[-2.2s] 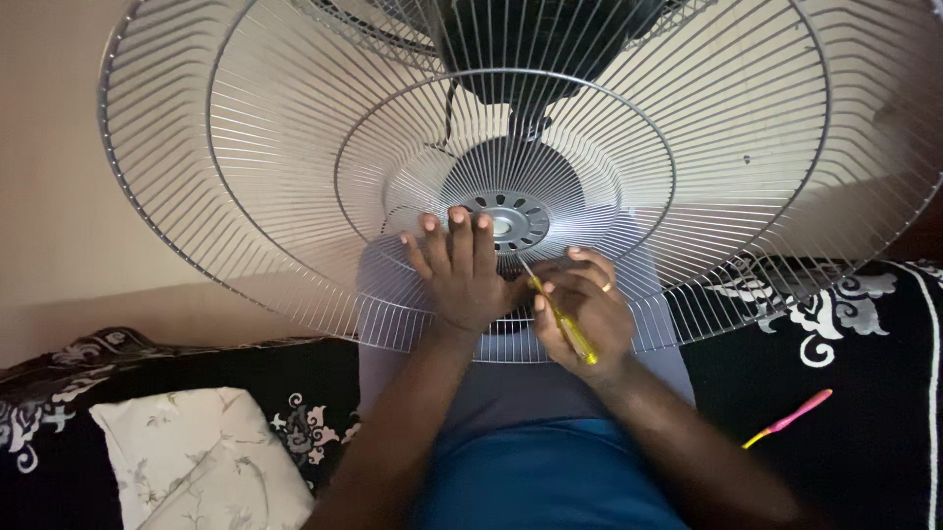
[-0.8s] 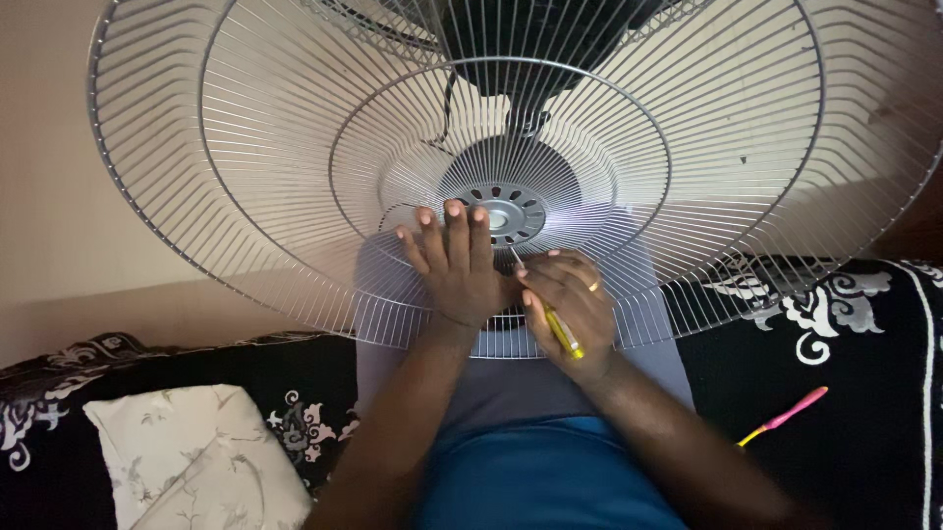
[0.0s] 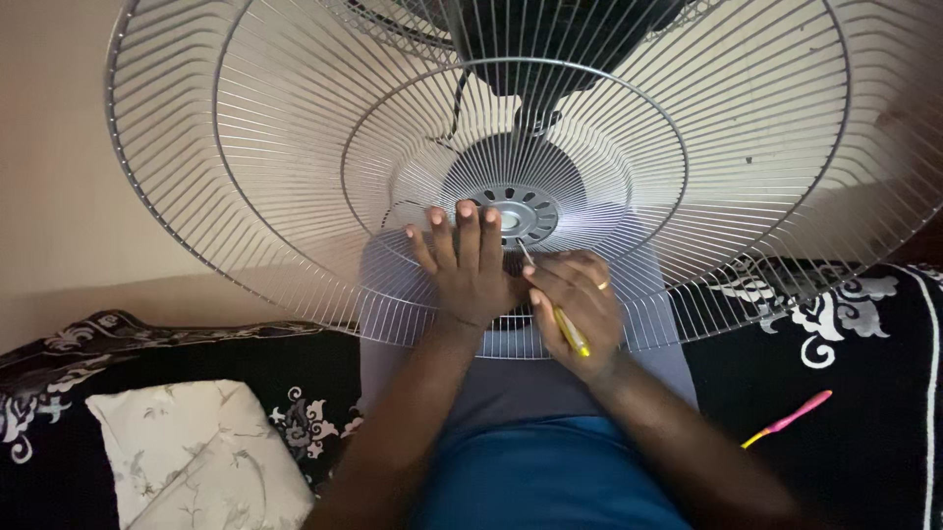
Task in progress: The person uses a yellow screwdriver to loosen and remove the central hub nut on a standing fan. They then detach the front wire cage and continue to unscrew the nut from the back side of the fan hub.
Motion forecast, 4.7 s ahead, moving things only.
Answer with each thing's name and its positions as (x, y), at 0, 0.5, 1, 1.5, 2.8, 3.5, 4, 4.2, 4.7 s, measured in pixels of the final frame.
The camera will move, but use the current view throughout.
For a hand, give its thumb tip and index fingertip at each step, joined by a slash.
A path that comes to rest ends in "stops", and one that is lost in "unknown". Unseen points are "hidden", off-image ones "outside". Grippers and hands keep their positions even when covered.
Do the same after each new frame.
yellow screwdriver: (560, 312) (564, 318) (558, 315) (604, 300) (483, 236) (488, 247) (491, 257) (490, 252) (482, 265)
left hand: (531, 266)/(489, 209) (530, 272)/(492, 209) (531, 262)/(490, 207) (558, 265)/(490, 212) (517, 239)/(495, 227) (524, 243)/(490, 234) (526, 249)/(490, 241) (523, 252)/(487, 242) (514, 261)/(476, 254)
right hand: (531, 287)/(529, 275) (534, 289)/(532, 282) (530, 289)/(529, 280) (572, 296)/(592, 283) (607, 264)/(610, 250) stops

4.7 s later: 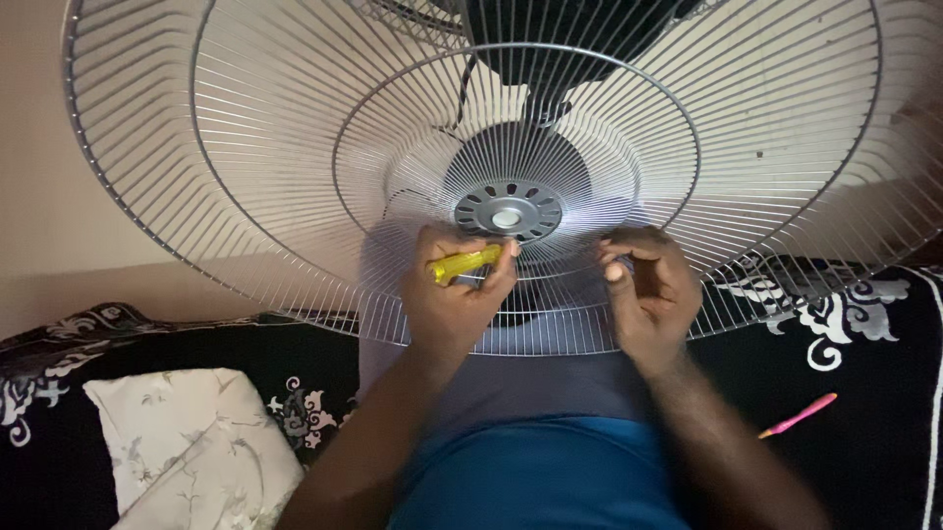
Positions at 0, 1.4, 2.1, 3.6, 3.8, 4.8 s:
yellow screwdriver: (482, 258) (531, 287) (549, 254) (549, 249) (536, 251) (537, 250)
left hand: (515, 254)/(477, 246) (518, 286)/(509, 272) (401, 213)/(361, 191) (472, 176)/(444, 115) (463, 175)/(443, 116) (447, 168)/(441, 117)
right hand: (607, 263)/(610, 249) (550, 309)/(572, 266) (531, 267)/(550, 245) (523, 257)/(525, 235) (507, 256)/(514, 238) (507, 247)/(524, 240)

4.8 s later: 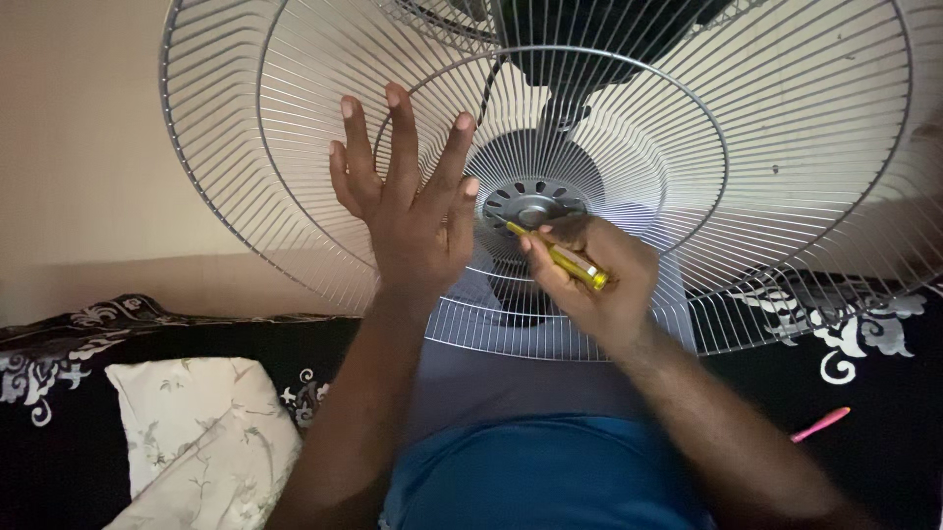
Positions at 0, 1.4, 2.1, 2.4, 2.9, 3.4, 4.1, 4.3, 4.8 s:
yellow screwdriver: (557, 255) (553, 259) (555, 253) (558, 250) (552, 251) (554, 257) (553, 242) (552, 241) (558, 234)
right hand: (528, 250)/(544, 244) (528, 257)/(535, 245) (531, 267)/(540, 236) (522, 261)/(546, 234) (539, 268)/(537, 238) (541, 285)/(549, 256) (540, 249)/(546, 221) stops

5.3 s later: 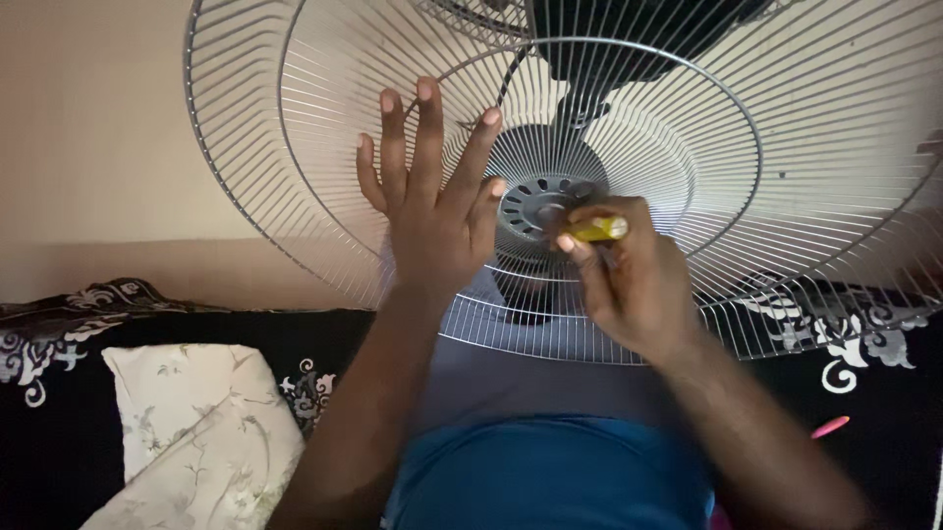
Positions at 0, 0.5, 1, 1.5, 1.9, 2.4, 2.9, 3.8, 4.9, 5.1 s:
yellow screwdriver: (586, 230) (576, 242) (583, 242) (578, 231) (581, 234) (592, 237) (596, 239) (556, 241) (598, 229) (595, 229)
right hand: (574, 242)/(587, 213) (554, 252)/(557, 216) (567, 249)/(575, 219) (570, 249)/(573, 220) (580, 248)/(577, 224) (584, 253)/(580, 224) (595, 257)/(590, 222) (580, 250)/(567, 232) (599, 247)/(595, 225) (602, 242)/(595, 220)

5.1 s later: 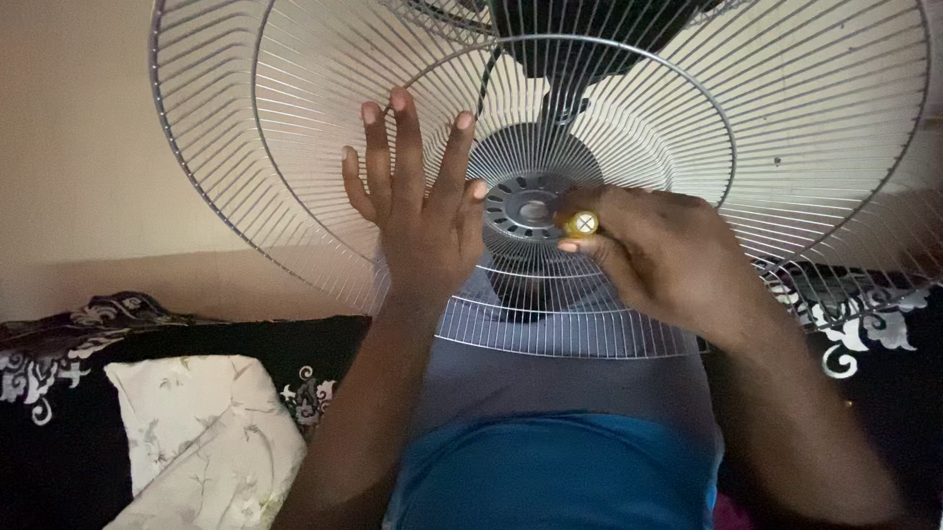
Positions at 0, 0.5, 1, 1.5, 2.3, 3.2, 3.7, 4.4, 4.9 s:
yellow screwdriver: (578, 225) (554, 235) (559, 254) (575, 239) (544, 247) (534, 256) (539, 254) (544, 249) (557, 253)
left hand: (474, 177)/(465, 122) (473, 179)/(467, 121) (473, 178)/(465, 120) (459, 175)/(464, 122) (460, 178)/(468, 124) (466, 181)/(475, 133) stops
right hand: (586, 238)/(577, 216) (561, 245)/(557, 231) (546, 253)/(538, 236) (560, 246)/(578, 227) (535, 255)/(544, 251) (523, 267)/(547, 275) (531, 268)/(540, 251) (545, 272)/(552, 250) (549, 272)/(549, 235)

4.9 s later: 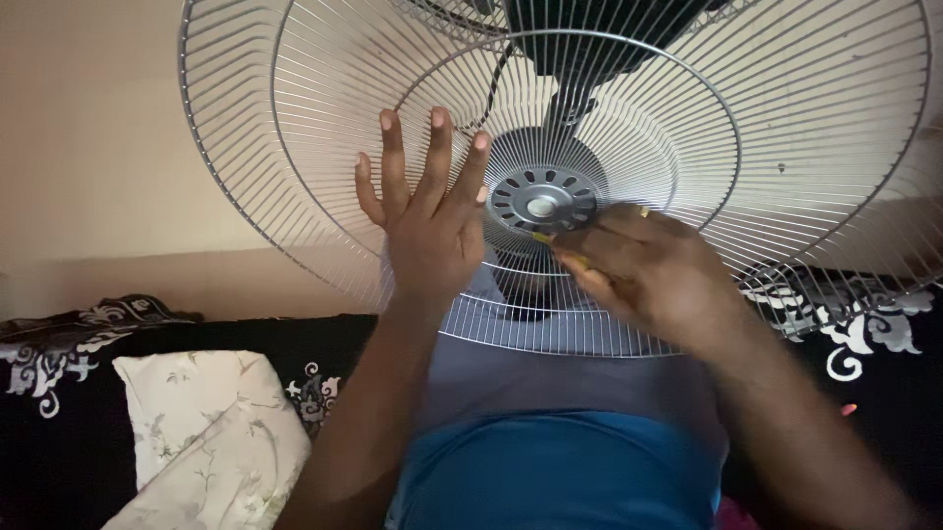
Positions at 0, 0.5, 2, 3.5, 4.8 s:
yellow screwdriver: (564, 252) (590, 260) (618, 233) (550, 191) (470, 210)
left hand: (468, 180)/(485, 138) (468, 182)/(486, 138) (548, 240)/(530, 192) (545, 230)/(518, 203) (478, 226)/(470, 195)
right hand: (556, 270)/(557, 234) (568, 276)/(566, 250) (598, 241)/(606, 215) (559, 213)/(561, 182) (577, 197)/(580, 148)

